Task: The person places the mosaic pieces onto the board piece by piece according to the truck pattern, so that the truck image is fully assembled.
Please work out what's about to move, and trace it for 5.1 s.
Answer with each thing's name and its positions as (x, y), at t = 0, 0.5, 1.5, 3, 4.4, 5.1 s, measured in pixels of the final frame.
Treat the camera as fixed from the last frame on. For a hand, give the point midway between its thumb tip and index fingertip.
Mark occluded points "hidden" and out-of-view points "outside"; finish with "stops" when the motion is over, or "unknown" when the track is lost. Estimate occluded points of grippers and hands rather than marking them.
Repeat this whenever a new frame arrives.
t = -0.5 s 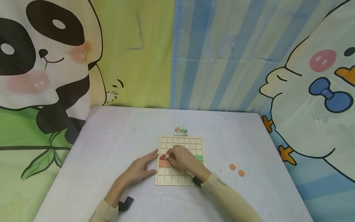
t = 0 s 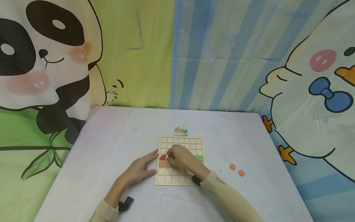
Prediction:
round orange mosaic piece: (242, 173) (242, 173) (242, 173) (195, 171) stops
round orange mosaic piece: (233, 167) (233, 167) (233, 167) (233, 167) (233, 166) (218, 164)
right hand: (166, 160) (184, 154) (241, 174) (192, 174) (232, 169) (216, 166)

